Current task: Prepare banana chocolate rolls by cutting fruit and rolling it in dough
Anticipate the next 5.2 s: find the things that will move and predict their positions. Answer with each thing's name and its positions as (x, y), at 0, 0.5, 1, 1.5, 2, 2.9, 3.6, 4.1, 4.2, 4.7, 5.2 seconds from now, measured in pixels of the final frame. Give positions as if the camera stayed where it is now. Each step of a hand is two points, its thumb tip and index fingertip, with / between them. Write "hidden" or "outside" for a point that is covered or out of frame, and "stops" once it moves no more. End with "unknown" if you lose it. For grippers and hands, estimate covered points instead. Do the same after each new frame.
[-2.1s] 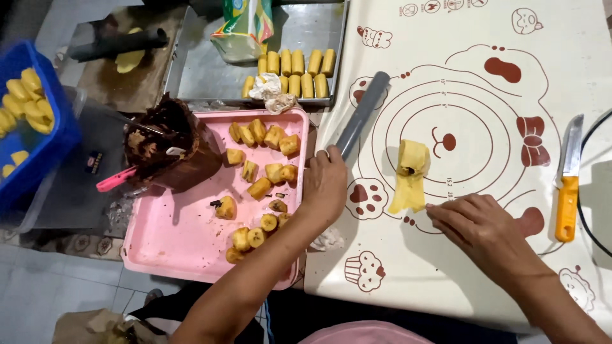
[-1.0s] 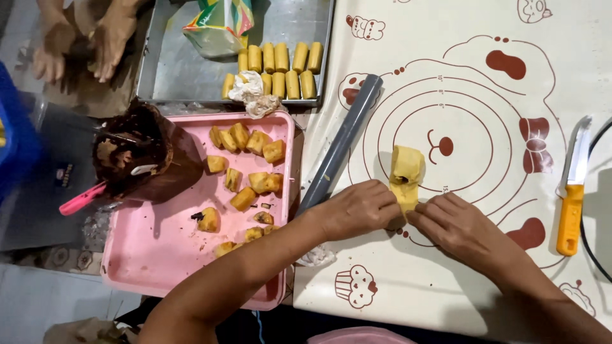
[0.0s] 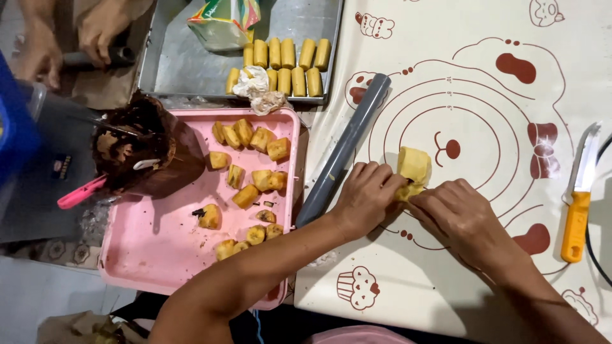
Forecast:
yellow dough-wrapped banana roll: (413, 172) (413, 174) (416, 175) (419, 169) (419, 168) (417, 167) (417, 166) (417, 161) (418, 161) (413, 164) (413, 168)
left hand: (400, 192)/(402, 183) (407, 195)/(402, 190) (412, 183)/(414, 173) (417, 173)/(423, 163) (407, 186)/(412, 170) (414, 162)/(416, 148) (414, 153)/(415, 146) (413, 154)/(414, 151) (415, 155)/(414, 150) (411, 151)/(412, 152) (402, 186)/(410, 146)
right hand: (413, 212)/(412, 201) (415, 209)/(422, 189) (419, 189)/(426, 166) (420, 185)/(425, 171) (428, 186)/(426, 178) (426, 172)/(430, 155) (430, 157)/(432, 147) (417, 203)/(404, 186) (411, 194)/(405, 187) (406, 178)/(405, 170) (410, 184)/(416, 151)

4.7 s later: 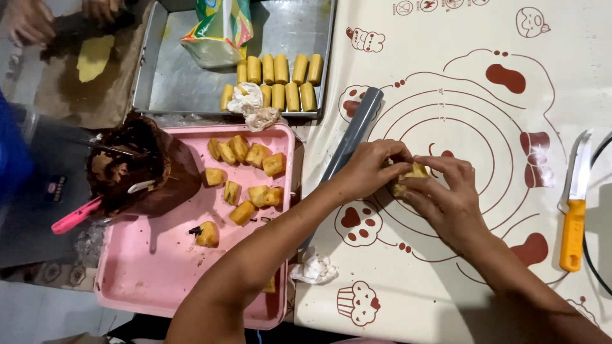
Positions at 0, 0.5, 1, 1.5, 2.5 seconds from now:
yellow dough-wrapped banana roll: (409, 179) (409, 182) (416, 180) (421, 167) (423, 236)
left hand: (407, 166)/(407, 166) (399, 199)/(406, 160) (404, 195)/(416, 158) (411, 180)/(418, 149) (424, 224)/(432, 226)
right hand: (403, 193)/(402, 184) (407, 198)/(412, 166) (417, 199)/(420, 159) (429, 182)/(428, 148) (432, 276)/(469, 182)

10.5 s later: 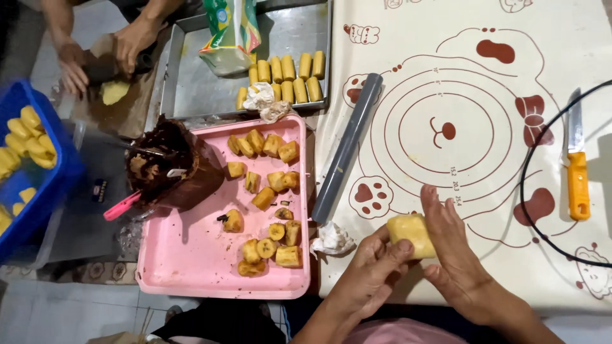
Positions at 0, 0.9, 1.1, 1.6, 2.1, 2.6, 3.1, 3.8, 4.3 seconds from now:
yellow dough-wrapped banana roll: (411, 235) (452, 267) (449, 258) (507, 269) outside outside outside outside outside
left hand: (409, 247)/(418, 235) (445, 275)/(447, 258) (444, 269)/(443, 250) (509, 289)/(473, 231) (497, 259)/(503, 230) (470, 263)/(475, 234) (471, 263)/(464, 240) (468, 263)/(463, 243) (465, 265)/(457, 247)
right hand: (431, 267)/(424, 194) (431, 292)/(428, 239) (454, 311)/(475, 210) (507, 293)/(499, 253) outside outside outside outside outside

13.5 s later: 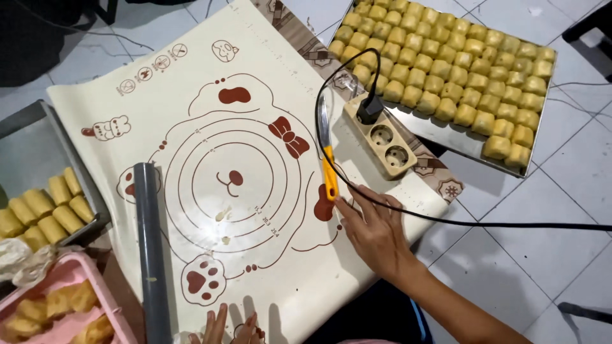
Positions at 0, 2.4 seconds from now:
left hand: (256, 332)/(250, 312) (300, 333)/(301, 313)

